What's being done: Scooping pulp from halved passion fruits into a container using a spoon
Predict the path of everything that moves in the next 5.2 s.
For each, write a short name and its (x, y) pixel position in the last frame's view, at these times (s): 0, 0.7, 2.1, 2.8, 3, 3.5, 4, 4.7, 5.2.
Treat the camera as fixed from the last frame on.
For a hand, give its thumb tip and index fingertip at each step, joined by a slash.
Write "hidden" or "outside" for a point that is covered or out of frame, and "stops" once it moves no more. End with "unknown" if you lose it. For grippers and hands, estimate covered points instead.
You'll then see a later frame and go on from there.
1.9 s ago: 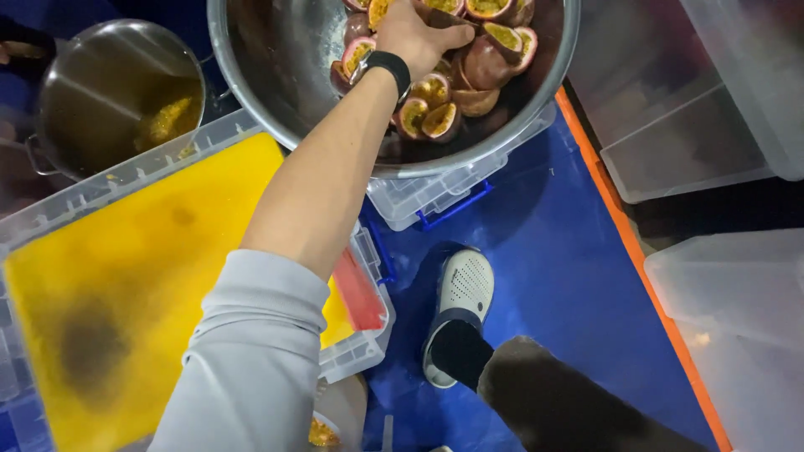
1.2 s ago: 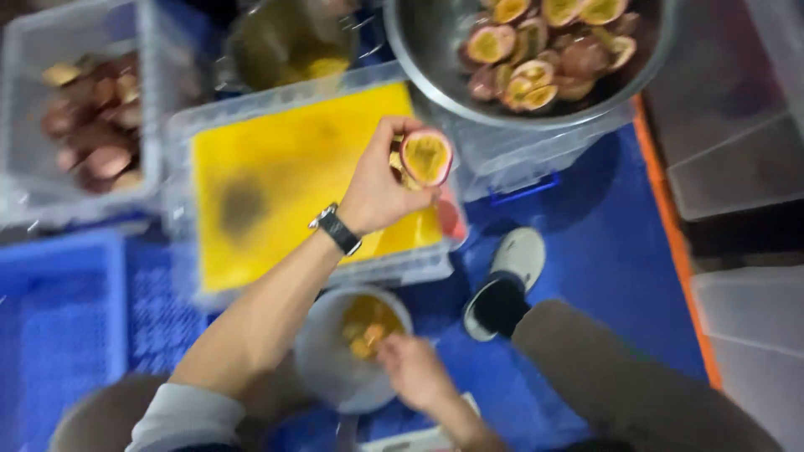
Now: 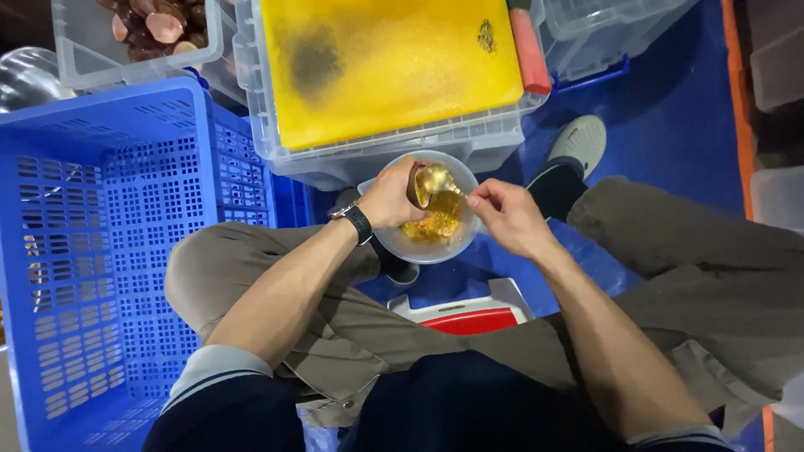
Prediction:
metal spoon: (450, 187) (442, 205) (446, 203) (445, 208) (444, 204) (446, 203) (449, 207) (453, 206) (470, 184)
left hand: (429, 214)/(423, 171) (418, 234)/(414, 195) (416, 223)/(426, 181) (418, 221)/(411, 197) (417, 218)/(418, 188) (418, 217)/(420, 187) (418, 220)/(423, 186) (425, 219)/(416, 204) (422, 222)/(414, 196)
right hand: (472, 204)/(469, 208) (460, 216)/(463, 220) (466, 221)/(463, 222) (468, 215)/(470, 222) (464, 220)/(468, 223) (466, 217)/(474, 221) (464, 216)/(469, 218) (469, 204)/(479, 215) (491, 204)/(493, 208)

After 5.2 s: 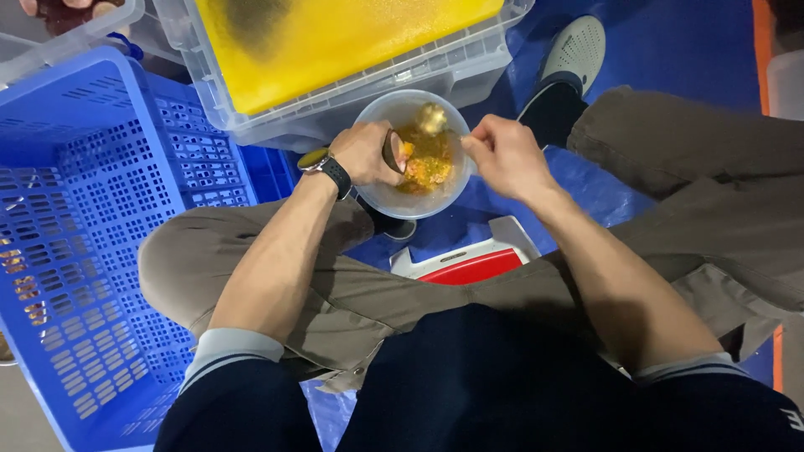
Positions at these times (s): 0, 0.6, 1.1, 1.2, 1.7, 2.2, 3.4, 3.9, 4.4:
metal spoon: (443, 128) (427, 162) (430, 160) (435, 151) (439, 142) (437, 162) hidden hidden hidden
passion fruit half: (394, 151) (405, 152) (399, 149) (399, 149) (400, 147) (169, 2) hidden hidden hidden
left hand: (400, 178)/(387, 151) (408, 182)/(394, 151) (410, 171)/(391, 168) (410, 174)/(391, 157) (398, 173)/(406, 126) (225, 35)/outside outside outside outside
right hand: (469, 146)/(472, 150) (446, 168)/(456, 171) (455, 163)/(462, 170) (454, 159)/(470, 164) (463, 153)/(470, 161) (461, 174)/(471, 179) unknown

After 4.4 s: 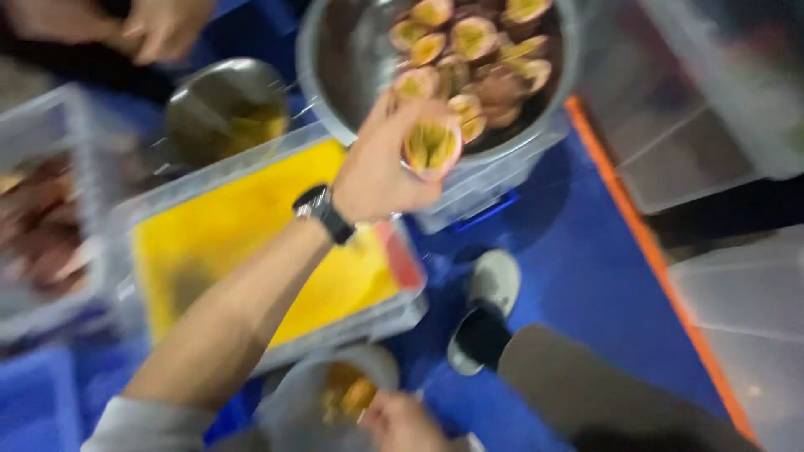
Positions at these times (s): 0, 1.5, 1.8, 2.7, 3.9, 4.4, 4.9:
metal spoon: hidden (300, 402) (310, 395) (310, 402) (322, 396) (325, 404) (317, 402)
passion fruit half: (431, 144) (281, 410) (286, 409) (291, 401) (300, 396) (304, 397) (297, 396)
left hand: (440, 184)/(447, 115) (303, 416)/(294, 375) (311, 415)/(287, 380) (308, 407)/(294, 371) (315, 396)/(297, 368) (325, 401)/(302, 373) (319, 405)/(293, 374)
right hand: (368, 425)/(366, 420) (323, 410)/(336, 410) (331, 406)/(342, 410) (332, 419)/(340, 417) (336, 407)/(349, 416) (341, 411)/(355, 413) (342, 417)/(354, 416)

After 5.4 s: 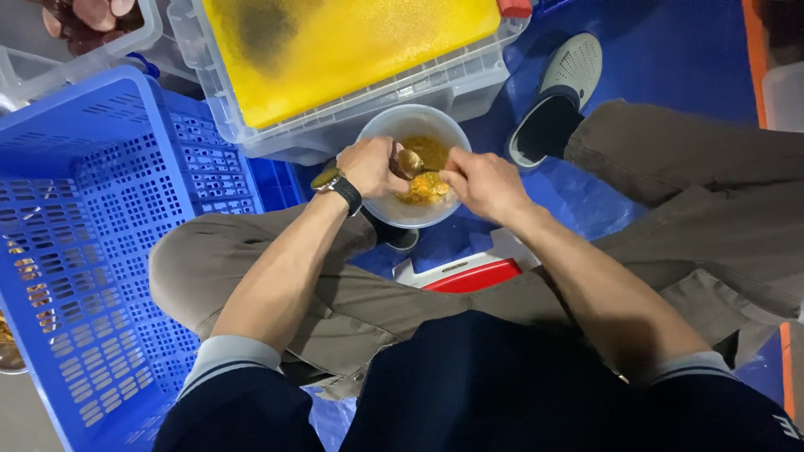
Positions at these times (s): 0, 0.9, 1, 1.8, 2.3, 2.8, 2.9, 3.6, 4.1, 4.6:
metal spoon: (420, 166) (426, 171) (427, 170) (423, 169) (429, 164) (432, 173) (434, 171) (431, 149) (431, 147) (434, 162)
passion fruit half: (403, 161) (400, 171) (398, 172) (402, 159) (407, 163) (417, 163) (416, 163) (411, 152) stops
left hand: (412, 191)/(390, 170) (416, 183)/(401, 183) (413, 182)/(398, 186) (410, 187)/(392, 155) (394, 167)/(399, 149) (419, 143)/(412, 145) (416, 140)/(411, 141) (409, 138)/(402, 134) (399, 149)/(399, 131) (407, 137)/(404, 130)
right hand: (442, 175)/(456, 180) (446, 171)/(451, 176) (447, 169)/(454, 176) (440, 179)/(443, 192) (448, 171)/(446, 187) (451, 180)/(455, 194) (455, 179)/(458, 192) (449, 162)/(452, 181) (444, 160)/(449, 178) (454, 169)/(459, 187)

